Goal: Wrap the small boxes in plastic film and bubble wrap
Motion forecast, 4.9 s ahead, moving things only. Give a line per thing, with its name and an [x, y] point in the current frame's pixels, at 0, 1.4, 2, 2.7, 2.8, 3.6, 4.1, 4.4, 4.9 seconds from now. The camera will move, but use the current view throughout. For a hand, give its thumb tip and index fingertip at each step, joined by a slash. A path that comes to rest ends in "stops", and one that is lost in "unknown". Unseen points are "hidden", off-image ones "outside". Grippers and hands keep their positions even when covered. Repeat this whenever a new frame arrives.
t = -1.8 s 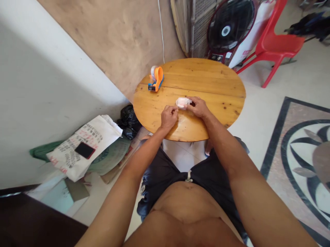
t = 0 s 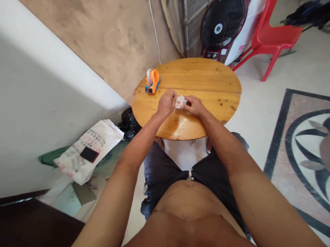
translucent pinkish bubble wrap sheet: [180, 103] [178, 105] [179, 103] [176, 103] [176, 103] [178, 103] [178, 105] [177, 106] [177, 109]
left hand: [174, 98]/[176, 99] [178, 112]/[174, 102] [171, 107]/[169, 103] [166, 107]/[165, 102] [167, 109]/[165, 99] [179, 111]/[178, 104] [172, 104]/[173, 103] [174, 112]/[175, 104] [180, 122]/[185, 99]
right hand: [180, 107]/[181, 99] [183, 100]/[182, 101] [182, 98]/[184, 98] [186, 105]/[185, 98] [190, 103]/[188, 98] [184, 98]/[186, 97] [192, 97]/[193, 94] [189, 97]/[191, 93] [186, 108]/[183, 104]

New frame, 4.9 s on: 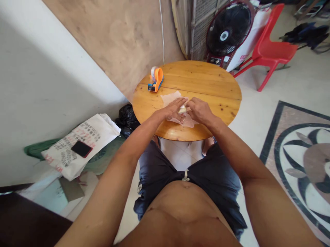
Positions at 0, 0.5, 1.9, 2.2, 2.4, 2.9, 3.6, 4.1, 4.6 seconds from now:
small white and gold box: [182, 110] [182, 109] [204, 105] [188, 90] [188, 98] [183, 105] stops
left hand: [181, 123]/[188, 101] [181, 121]/[188, 100] [183, 110]/[191, 102] unknown
right hand: [188, 110]/[186, 106] [183, 114]/[182, 104] [201, 114]/[205, 102] [190, 98]/[188, 91] [188, 102]/[188, 95] [182, 110]/[183, 100] [183, 110]/[184, 98] [185, 110]/[187, 96] [195, 121]/[193, 113]

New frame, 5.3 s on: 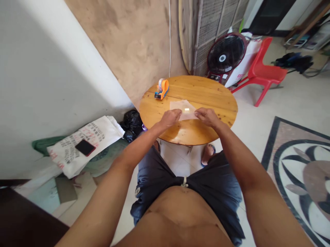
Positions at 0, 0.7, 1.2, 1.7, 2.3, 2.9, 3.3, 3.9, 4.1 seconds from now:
left hand: [180, 114]/[181, 115] [186, 113]/[189, 109] [190, 124]/[192, 114] stops
right hand: [197, 115]/[195, 116] [195, 108]/[195, 110] [201, 105]/[199, 107] [199, 108]/[198, 108] [195, 107]/[197, 110] [193, 109]/[196, 110] [193, 108]/[196, 108] [192, 105]/[192, 108] [189, 105]/[189, 108]

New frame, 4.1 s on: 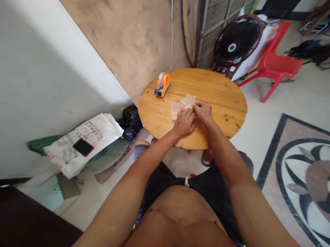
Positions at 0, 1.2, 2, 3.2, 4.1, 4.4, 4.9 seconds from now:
left hand: [194, 124]/[196, 113] [185, 110]/[189, 107] [186, 101]/[183, 102] [169, 113]/[165, 112] [178, 113]/[176, 114] [177, 110]/[177, 112] [182, 106]/[182, 108]
right hand: [193, 105]/[193, 108] [191, 110]/[189, 107] [190, 111]/[189, 107] stops

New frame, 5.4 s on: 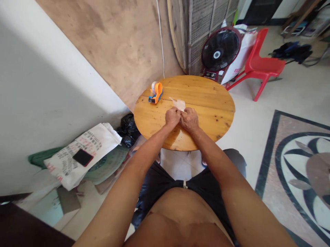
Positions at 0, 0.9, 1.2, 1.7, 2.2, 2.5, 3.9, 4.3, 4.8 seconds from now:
left hand: [179, 111]/[179, 113] [177, 110]/[179, 113] [181, 110]/[181, 114] [180, 114]/[183, 116] [184, 118]/[182, 112] stops
right hand: [180, 115]/[180, 114] [179, 115]/[180, 115] [180, 115]/[180, 117] [183, 116]/[180, 116] [185, 116]/[181, 115] [185, 115]/[181, 112] [186, 108]/[186, 107] [187, 106]/[190, 106] [182, 107]/[186, 105]

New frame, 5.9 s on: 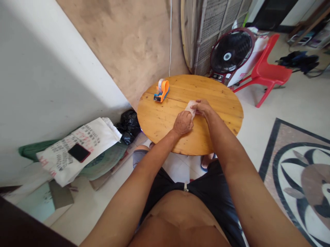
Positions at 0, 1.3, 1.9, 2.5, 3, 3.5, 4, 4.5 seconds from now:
translucent pinkish bubble wrap sheet: [191, 108] [190, 111] [188, 119] stops
left hand: [192, 121]/[192, 119] [191, 120]/[191, 117] [185, 122]/[189, 121] [184, 125]/[187, 123] [183, 122]/[184, 121] [188, 119]/[185, 112] [187, 122]/[186, 115] [189, 123]/[187, 115]
right hand: [190, 108]/[194, 103] [189, 112]/[189, 112] [189, 117]/[186, 116] [190, 125]/[186, 120] stops

